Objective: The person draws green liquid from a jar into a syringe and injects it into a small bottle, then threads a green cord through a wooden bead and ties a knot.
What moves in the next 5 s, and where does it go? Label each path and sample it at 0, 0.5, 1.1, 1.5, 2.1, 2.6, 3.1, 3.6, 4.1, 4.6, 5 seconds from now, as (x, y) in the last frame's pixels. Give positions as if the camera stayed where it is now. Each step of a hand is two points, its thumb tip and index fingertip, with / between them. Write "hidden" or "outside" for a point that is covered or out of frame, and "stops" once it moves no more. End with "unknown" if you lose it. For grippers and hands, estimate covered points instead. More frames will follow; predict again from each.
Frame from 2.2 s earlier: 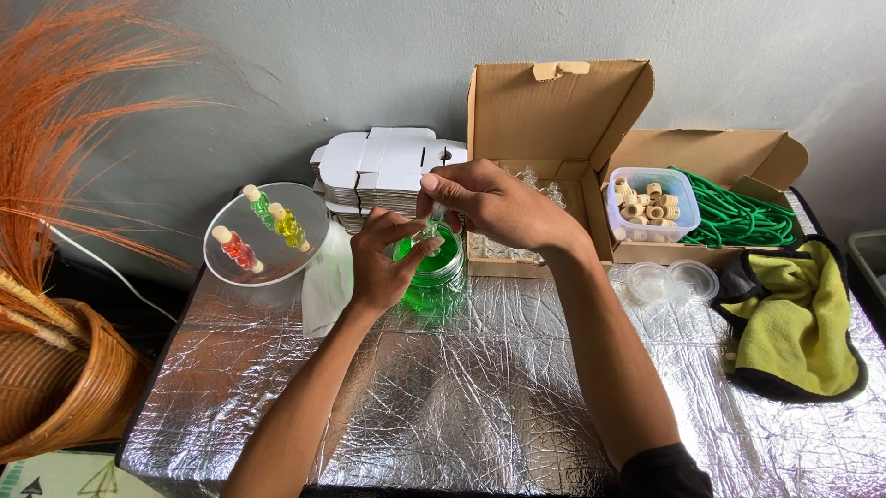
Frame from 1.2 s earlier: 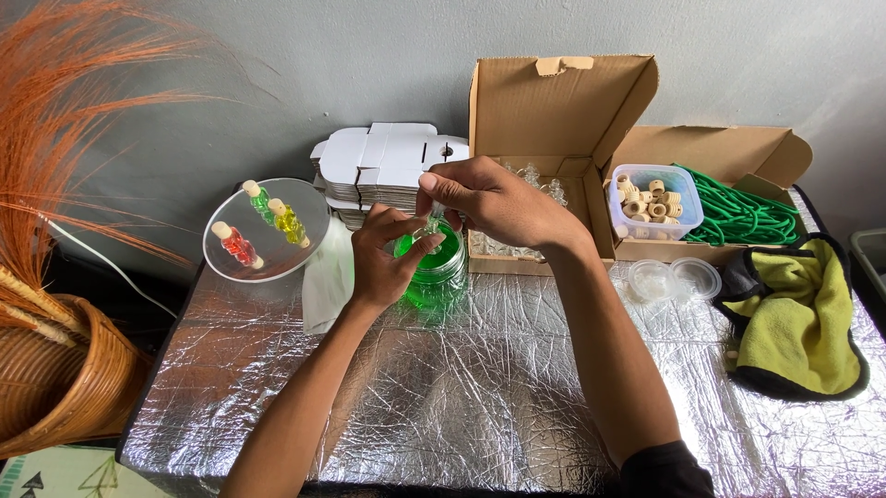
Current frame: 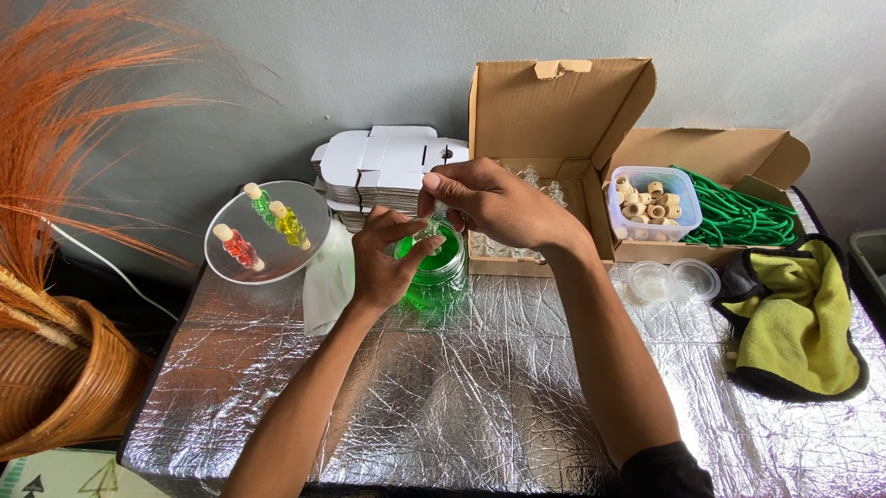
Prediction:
right hand: (428, 176)/(428, 221) (426, 176)/(426, 222) (424, 177)/(425, 222) (420, 182)/(424, 226) (420, 181)/(424, 225) (426, 202)/(429, 221) (424, 204)/(427, 216) (422, 236)/(421, 229) (425, 209)/(428, 209) (423, 215)/(425, 217) (421, 215)/(421, 214)

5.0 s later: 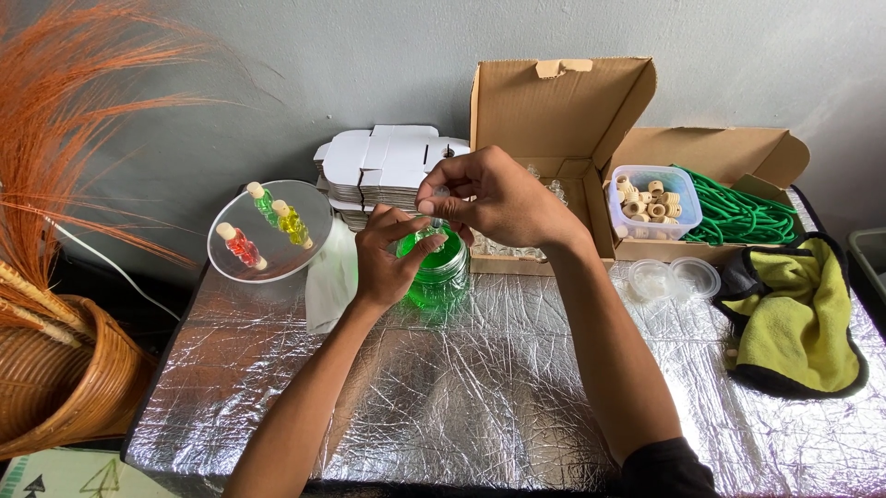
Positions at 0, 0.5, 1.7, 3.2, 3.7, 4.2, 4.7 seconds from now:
clear plastic syringe: (440, 202) (437, 210) (460, 208) (445, 243) (454, 226) (444, 235) (451, 230)
right hand: (421, 212)/(421, 212) (421, 229)/(421, 228) (446, 207)/(454, 203) (445, 235)/(449, 225) (443, 203)/(452, 203) (440, 215)/(447, 214) (442, 206)/(451, 205)

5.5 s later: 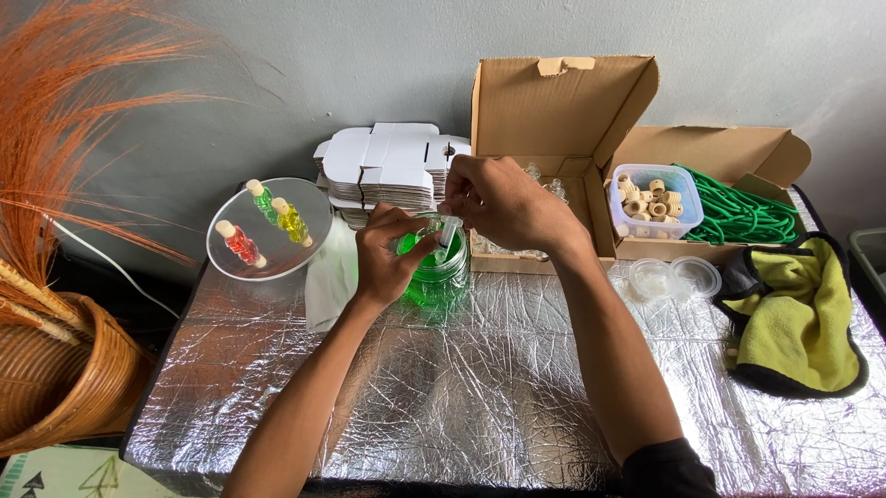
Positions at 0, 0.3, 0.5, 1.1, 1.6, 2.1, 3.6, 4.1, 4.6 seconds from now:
clear plastic syringe: (448, 231) (445, 240) (441, 245) (444, 236) (439, 239) stops
right hand: (444, 206)/(450, 203) (442, 221)/(447, 219) (439, 229)/(444, 228) (436, 213)/(446, 213) (427, 221)/(435, 220) (434, 215)/(443, 218) (429, 229)/(423, 221) (422, 237)/(415, 240) (424, 218)/(427, 230)

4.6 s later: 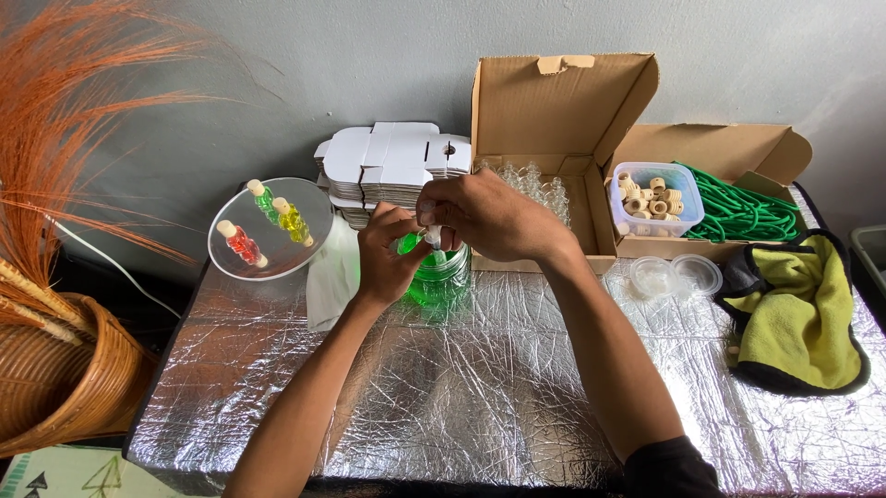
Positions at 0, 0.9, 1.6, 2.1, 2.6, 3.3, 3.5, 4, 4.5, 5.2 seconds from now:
clear plastic syringe: (433, 237) (438, 235) (432, 231) (433, 236) (435, 234) (440, 234) (441, 238) (438, 239) (441, 219) (450, 207)
left hand: (438, 229)/(434, 233) (441, 230)/(437, 230) (439, 228)/(433, 237) (437, 228)/(434, 238) (436, 233)/(434, 235) (437, 237)/(434, 237) (438, 239)/(431, 240) (436, 238)/(425, 246) (434, 229)/(437, 234) (430, 221)/(419, 215)
right hand: (424, 217)/(427, 229) (423, 214)/(427, 229) (423, 234)/(419, 233) (420, 236)/(417, 240) (417, 246)/(420, 253) (409, 251)/(424, 257) (407, 259)/(421, 258) (405, 255)/(417, 254) (420, 236)/(429, 244) (440, 183)/(442, 225)

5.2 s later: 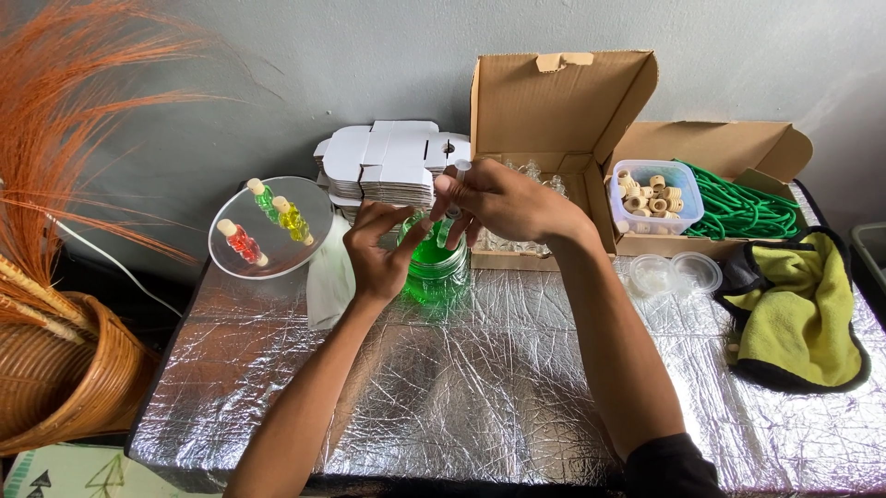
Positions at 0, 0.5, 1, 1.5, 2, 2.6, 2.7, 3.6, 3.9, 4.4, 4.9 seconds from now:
small clear glass bottle: (410, 227) (409, 225) (416, 225) (419, 226) (420, 226) (421, 225) (421, 225) (423, 228) (432, 229) (418, 224) (433, 222)
clear plastic syringe: (448, 205) (449, 210) (467, 172) (460, 173) (459, 172) (460, 172) (461, 173) (461, 179) (464, 177) stops
left hand: (429, 219)/(418, 213) (423, 219)/(417, 212) (436, 226)/(424, 209) (442, 228)/(426, 209) (444, 230)/(427, 210) (445, 230)/(428, 210) (445, 229)/(428, 210) (444, 234)/(429, 211) (447, 236)/(434, 218) (436, 221)/(429, 197) (436, 228)/(420, 194)
right hand: (439, 181)/(441, 223) (443, 205)/(441, 245) (499, 97)/(446, 174) (478, 114)/(435, 184) (481, 107)/(438, 178) (483, 106)/(436, 180) (482, 110)/(437, 182) (476, 111)/(439, 186) (485, 112)/(441, 189) (498, 111)/(446, 190) (495, 113)/(449, 188)

